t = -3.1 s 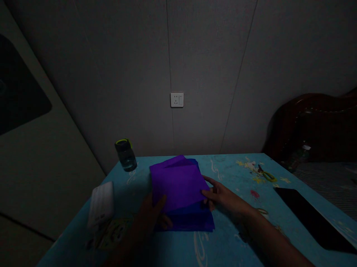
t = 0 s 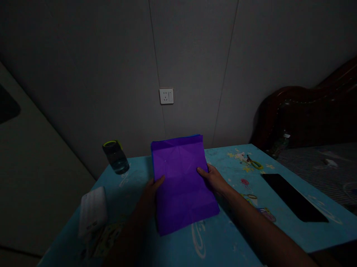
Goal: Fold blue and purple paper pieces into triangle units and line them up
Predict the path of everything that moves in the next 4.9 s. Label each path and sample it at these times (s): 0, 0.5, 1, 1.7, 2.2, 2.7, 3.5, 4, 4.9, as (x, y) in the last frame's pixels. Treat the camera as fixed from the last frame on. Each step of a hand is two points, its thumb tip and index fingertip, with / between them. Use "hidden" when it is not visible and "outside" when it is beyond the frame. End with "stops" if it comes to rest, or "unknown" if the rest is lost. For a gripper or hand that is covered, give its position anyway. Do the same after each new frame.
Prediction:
purple paper: (182, 182) (183, 183) (183, 185) (183, 183) (175, 178) (167, 174) (163, 172) (153, 192) (183, 189)
stack of blue paper: (153, 157) (176, 142) (180, 146) (183, 139) (147, 142) (180, 137) (164, 160) (153, 176) hidden
right hand: (197, 169)/(193, 163) (197, 168)/(195, 165) (196, 172)/(196, 171) (196, 173)/(195, 169) (190, 178)/(189, 175) (191, 180)/(187, 172) (190, 182)/(187, 165) (188, 199)/(171, 193) (196, 171)/(190, 173)

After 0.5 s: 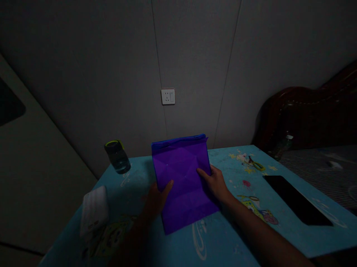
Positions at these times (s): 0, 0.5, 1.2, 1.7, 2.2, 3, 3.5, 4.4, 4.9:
purple paper: (185, 184) (185, 185) (184, 183) (176, 179) (168, 175) (164, 173) (154, 192) (184, 189) (188, 173)
stack of blue paper: (178, 142) (182, 147) (185, 139) (149, 142) (182, 137) (166, 160) (155, 177) hidden hidden
right hand: (198, 169)/(197, 166) (197, 173)/(197, 172) (197, 174)/(197, 170) (192, 178)/(190, 176) (192, 181)/(189, 173) (192, 183)/(188, 166) (189, 200)/(172, 193) (198, 172)/(192, 174) (203, 164)/(199, 164)

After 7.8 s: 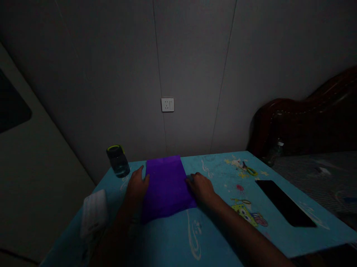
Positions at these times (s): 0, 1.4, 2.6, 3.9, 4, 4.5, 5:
purple paper: (166, 185) (164, 179) (164, 181) (185, 198) (185, 199) (186, 197) (185, 191)
left hand: (149, 173)/(144, 166) (171, 200)/(174, 193) (180, 212)/(185, 204) (162, 181)/(167, 184) (158, 178)/(170, 184) (168, 189)/(169, 183) (167, 192)/(172, 180)
right hand: (187, 179)/(189, 178) (205, 174)/(197, 177) (181, 173)/(183, 171) (205, 178)/(201, 182) (206, 178)/(201, 182) (207, 174)/(202, 176) (195, 181)/(192, 175)

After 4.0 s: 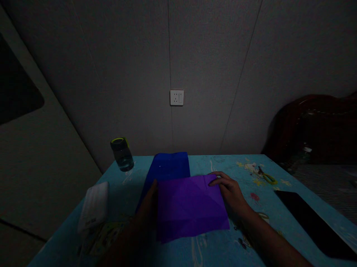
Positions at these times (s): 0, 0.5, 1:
purple paper: (191, 206) (192, 204) (191, 196)
left hand: (161, 178)/(174, 185) (172, 192)/(173, 184) (170, 194)/(176, 181)
right hand: (216, 183)/(210, 187) (217, 178)/(211, 180) (203, 186)/(200, 178)

